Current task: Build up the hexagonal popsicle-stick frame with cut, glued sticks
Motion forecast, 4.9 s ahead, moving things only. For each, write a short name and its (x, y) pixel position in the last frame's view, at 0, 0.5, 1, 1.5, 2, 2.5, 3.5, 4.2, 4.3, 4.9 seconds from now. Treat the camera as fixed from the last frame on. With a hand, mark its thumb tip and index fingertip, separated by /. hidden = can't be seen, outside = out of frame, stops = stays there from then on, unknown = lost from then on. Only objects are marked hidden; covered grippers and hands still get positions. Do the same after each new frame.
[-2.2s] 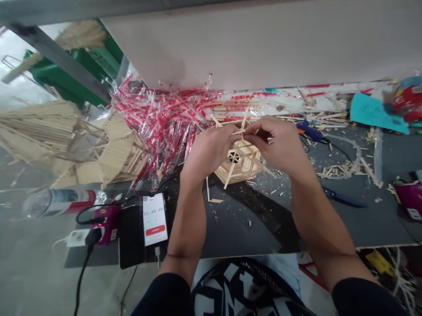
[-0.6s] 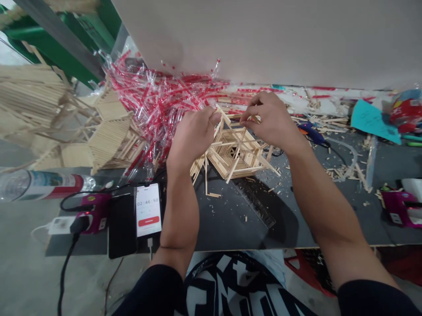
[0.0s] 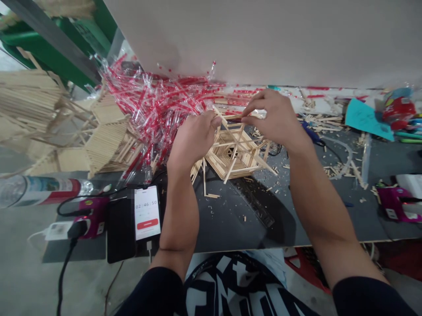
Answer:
blue hot glue gun: (310, 133) (310, 133) (310, 133) (310, 133) (310, 133) (296, 128) (277, 94) (263, 100) (265, 100) (276, 94)
short wooden stick: (232, 121) (236, 124) (235, 124) (233, 125) (212, 119) (213, 116) (218, 100) stops
left hand: (215, 121)/(216, 133) (225, 126)/(225, 135) (227, 129)/(231, 132) (226, 130)/(232, 132) (211, 116)/(213, 126) (210, 117)/(212, 131) (213, 111)/(216, 124) stops
right hand: (242, 119)/(240, 118) (255, 118)/(251, 118) (240, 125)/(239, 116) (238, 121)/(235, 119) (294, 114)/(304, 104) (292, 137)/(301, 138) (273, 112)/(274, 93) (263, 112)/(260, 97) (266, 113)/(260, 98) (271, 110)/(270, 95)

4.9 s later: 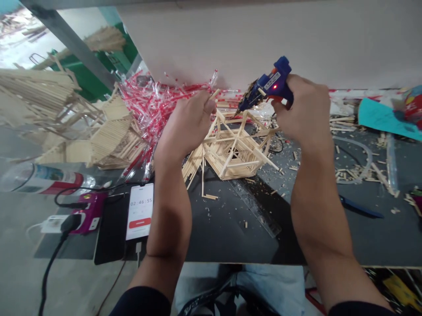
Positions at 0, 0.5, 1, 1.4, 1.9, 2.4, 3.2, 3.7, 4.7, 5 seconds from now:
blue hot glue gun: (271, 83) (283, 83) (279, 85) (320, 82) (310, 139) stops
short wooden stick: (214, 95) (213, 95) (216, 98) (222, 101) (232, 106) (234, 107) (231, 115) (230, 114) (233, 121) (231, 120)
left hand: (209, 105)/(211, 118) (205, 107)/(206, 118) (207, 108)/(208, 121) (214, 108)/(211, 122) (226, 112)/(221, 127) (228, 110)/(222, 126) (218, 110)/(217, 125) (218, 111)/(219, 125) (227, 116)/(230, 126) (224, 116)/(228, 127)
right hand: (270, 104)/(268, 91) (285, 103)/(280, 91) (284, 105)/(276, 93) (297, 113)/(316, 104) (268, 111)/(268, 103) (235, 107)/(240, 110) (237, 117)/(231, 117) (236, 117)/(233, 119) (238, 121)/(236, 117) (235, 121)/(236, 119)

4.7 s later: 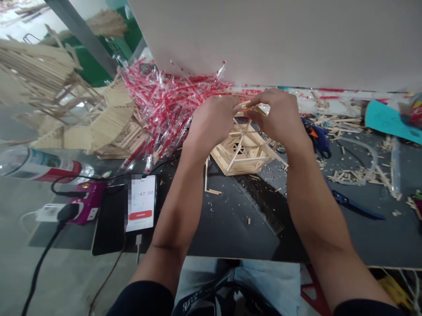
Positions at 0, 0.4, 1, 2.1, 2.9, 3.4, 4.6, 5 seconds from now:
blue hot glue gun: (318, 138) (318, 138) (318, 138) (318, 138) (318, 138) (318, 138) (315, 136) (315, 127)
right hand: (245, 115)/(243, 111) (242, 115)/(243, 113) (247, 112)/(242, 116) (249, 103)/(248, 108) (239, 109)/(238, 115) (241, 110)/(239, 115) (308, 125)/(324, 129) unknown

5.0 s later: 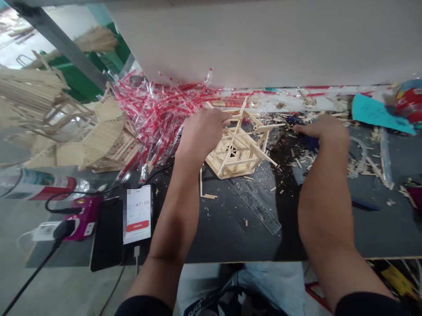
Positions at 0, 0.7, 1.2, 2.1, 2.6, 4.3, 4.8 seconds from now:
blue hot glue gun: (303, 125) (297, 102) (289, 75) (255, 91) (257, 92) (276, 88) (295, 78)
short wooden stick: hidden (214, 102) (216, 101) (216, 102) (217, 103) (220, 106) (220, 109)
left hand: (222, 123)/(228, 121) (209, 114)/(211, 129) (208, 112)/(216, 116) (206, 112)/(214, 117) (207, 114)/(214, 123) (214, 115)/(219, 125) (215, 114)/(219, 122)

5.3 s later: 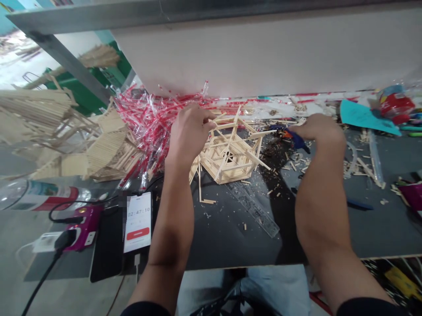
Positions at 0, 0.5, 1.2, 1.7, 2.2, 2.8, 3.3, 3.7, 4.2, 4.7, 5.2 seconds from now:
short wooden stick: (214, 120) (222, 121) (222, 121) (222, 121) (223, 121) (222, 121) (227, 119) stops
right hand: (287, 124)/(294, 127) (228, 118)/(221, 122) (229, 121)/(224, 124) (230, 124)/(224, 123) (230, 123)/(225, 126) (230, 124)/(223, 126) (239, 113)/(232, 115) (236, 119)/(230, 122) (234, 120)/(230, 121) (240, 119)/(231, 121) (234, 124)/(230, 123)

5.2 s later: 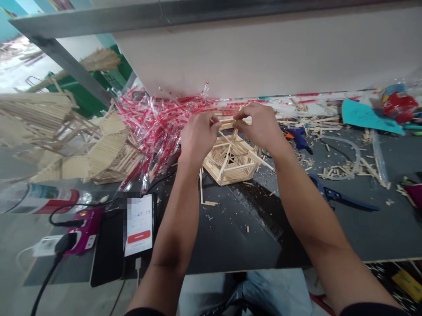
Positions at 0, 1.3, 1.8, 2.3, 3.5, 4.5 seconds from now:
left hand: (217, 125)/(220, 127) (213, 128)/(215, 124) (214, 128)/(215, 126) (212, 129)/(214, 130) (214, 130)/(216, 133) (204, 129)/(205, 130)
right hand: (235, 125)/(231, 124) (248, 116)/(250, 108) (250, 113)/(253, 113) (258, 113)/(263, 106) (237, 131)/(233, 133) unknown

